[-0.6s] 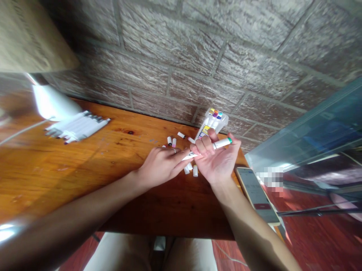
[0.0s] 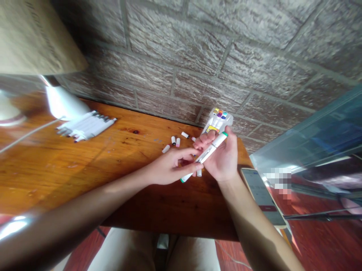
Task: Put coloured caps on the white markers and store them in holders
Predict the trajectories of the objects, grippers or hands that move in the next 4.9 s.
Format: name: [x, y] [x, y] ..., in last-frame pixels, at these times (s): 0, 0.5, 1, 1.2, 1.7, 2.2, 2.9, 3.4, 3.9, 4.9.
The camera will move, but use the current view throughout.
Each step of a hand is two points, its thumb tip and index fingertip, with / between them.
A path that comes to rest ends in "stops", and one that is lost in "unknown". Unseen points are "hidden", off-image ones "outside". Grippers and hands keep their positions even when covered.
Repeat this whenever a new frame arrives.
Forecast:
white marker with green caps: [205, 157] [195, 148] [193, 148] [194, 151] [194, 145] [202, 140] [223, 155] [210, 149] [196, 151] [194, 154]
left hand: [204, 167]/[201, 168] [200, 150]/[204, 154] [199, 151]/[199, 157] [198, 151]/[201, 156] [200, 150]/[197, 156] [200, 157]/[199, 165] [201, 156]/[196, 168] [182, 128]/[185, 142] [200, 157]/[198, 164] [195, 163]/[194, 162]
right hand: [235, 121]/[217, 139] [211, 135]/[207, 133] [211, 138]/[206, 129] [210, 141]/[204, 131] [205, 144]/[201, 128] [199, 143]/[195, 138] [249, 125]/[225, 120] [237, 121]/[218, 135] [212, 128]/[201, 130] [191, 162]/[194, 151]

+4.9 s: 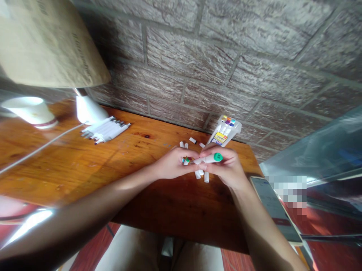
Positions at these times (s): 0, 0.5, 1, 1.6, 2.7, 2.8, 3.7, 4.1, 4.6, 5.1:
white marker with green caps: [203, 160] [214, 147] [204, 136] [216, 140] [254, 130] [255, 129] [240, 121] [236, 123] [232, 129] [230, 133]
left hand: [204, 168]/[202, 167] [205, 162]/[205, 154] [189, 131]/[186, 143] [202, 152]/[202, 161] [195, 152]/[194, 153] [194, 149]/[192, 151] [186, 130]/[183, 136] [229, 117]/[219, 124] [210, 128]/[204, 132] [203, 123]/[199, 124]
right hand: [200, 167]/[203, 156] [227, 133]/[223, 135] [217, 140]/[218, 136] [216, 141]/[218, 131] [248, 131]/[248, 125] [248, 129]/[249, 124] [244, 122]/[252, 103] [240, 119]/[242, 116] [235, 123]/[236, 116] [235, 124]/[238, 120]

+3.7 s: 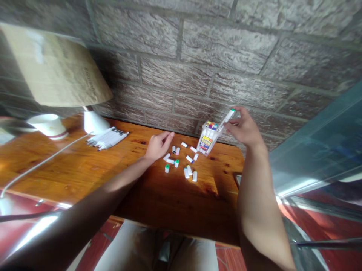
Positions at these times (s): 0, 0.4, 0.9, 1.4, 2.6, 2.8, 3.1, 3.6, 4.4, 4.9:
white marker with green caps: [222, 126] [217, 127] [217, 133] [215, 137] [215, 139] stops
uncapped white marker: hidden hidden hidden hidden hidden hidden hidden [133, 143] [163, 144] [165, 147]
left hand: [174, 135]/[173, 141] [206, 123]/[201, 129] [189, 132]/[187, 136] [183, 128]/[182, 130] [174, 139]/[174, 143] [170, 145]/[169, 146] [138, 137]/[133, 133] [136, 142]/[137, 139] [163, 141]/[168, 139] [165, 145]/[172, 140]
right hand: [224, 126]/[230, 110] [221, 124]/[222, 121] [218, 128]/[219, 122] [218, 128]/[221, 125] [220, 118]/[220, 132] [192, 140]/[196, 153] [185, 149]/[186, 159] [186, 149]/[187, 159] [175, 162]/[174, 161] [178, 166]/[174, 162]

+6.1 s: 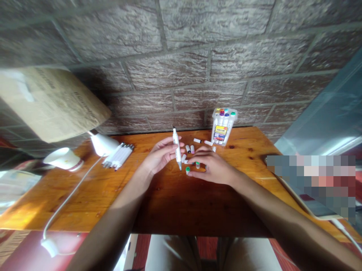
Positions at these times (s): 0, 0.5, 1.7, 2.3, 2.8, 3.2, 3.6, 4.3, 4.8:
uncapped white marker: [177, 148] [178, 149] [177, 150] [175, 145] [175, 144] stops
left hand: [178, 147]/[180, 138] [179, 148]/[178, 142] [181, 150]/[178, 144] [179, 145]/[175, 140] stops
right hand: [189, 174]/[187, 166] [190, 174]/[189, 172] [192, 172]/[188, 164] [221, 131]/[214, 139] [214, 136]/[217, 149] [243, 197]/[271, 237] [294, 230]/[303, 250] unknown

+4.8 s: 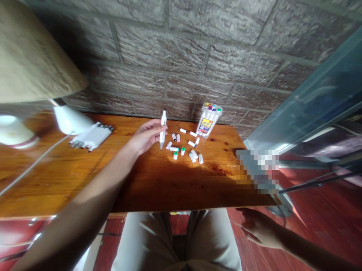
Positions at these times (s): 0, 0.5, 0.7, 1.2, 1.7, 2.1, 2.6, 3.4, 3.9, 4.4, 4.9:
uncapped white marker: [163, 129] [164, 131] [164, 130] [165, 131] [164, 130] [165, 130] [165, 130] [163, 131] [161, 129] [146, 118] [123, 111]
green-topped marker cap: [175, 155] [175, 155] [175, 155] [175, 155] [175, 155] [175, 155] [175, 155] [174, 160] [151, 161] [136, 153] hidden
left hand: [168, 129]/[165, 125] [168, 130]/[166, 126] [169, 130]/[166, 126] [171, 131]/[168, 127] [171, 129]/[167, 127] [170, 129]/[167, 127] [168, 129]/[166, 126] [166, 128]/[167, 125] [163, 126]/[165, 123] [145, 111]/[146, 111] [117, 102]/[125, 104]
right hand: [245, 226]/[248, 234] [233, 255]/[241, 264] outside [269, 247]/[253, 220] [245, 223]/[233, 213] [232, 236]/[222, 231] [200, 244]/[207, 260] [174, 160]/[172, 158] [162, 169]/[158, 162] [142, 174]/[136, 162] [137, 160]/[139, 161]

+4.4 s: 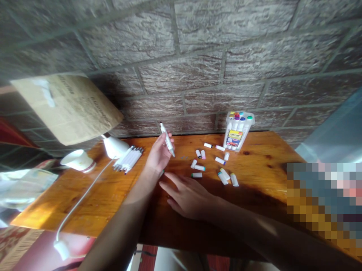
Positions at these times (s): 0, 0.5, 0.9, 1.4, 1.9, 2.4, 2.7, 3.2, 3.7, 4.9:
uncapped white marker: [167, 139] [147, 136] [163, 139] [165, 139] [166, 139] [167, 139] stops
green-topped marker cap: [162, 175] hidden hidden hidden [198, 188] [190, 192] stops
green-topped marker cap: [197, 175] [197, 175] [197, 175] [197, 175] [197, 175] [197, 175] [197, 181] [196, 192] stops
white marker cap: [227, 157] [227, 157] [227, 157] [227, 157] [227, 157] [227, 157] [227, 157] [227, 157] [227, 157] [239, 180]
left hand: [165, 133]/[167, 133] [142, 129]/[148, 130] [160, 131]/[163, 131] [165, 132]/[166, 133] [164, 133]/[167, 132] [166, 133]/[168, 132] stops
right hand: [168, 199]/[161, 185] [163, 182]/[165, 183] [195, 202]/[194, 204] [193, 197]/[192, 194] [198, 191]/[193, 191] [199, 182]/[194, 176] [197, 181]/[193, 180] [198, 195]/[193, 188] [225, 155]/[224, 153] [241, 184]/[234, 173]

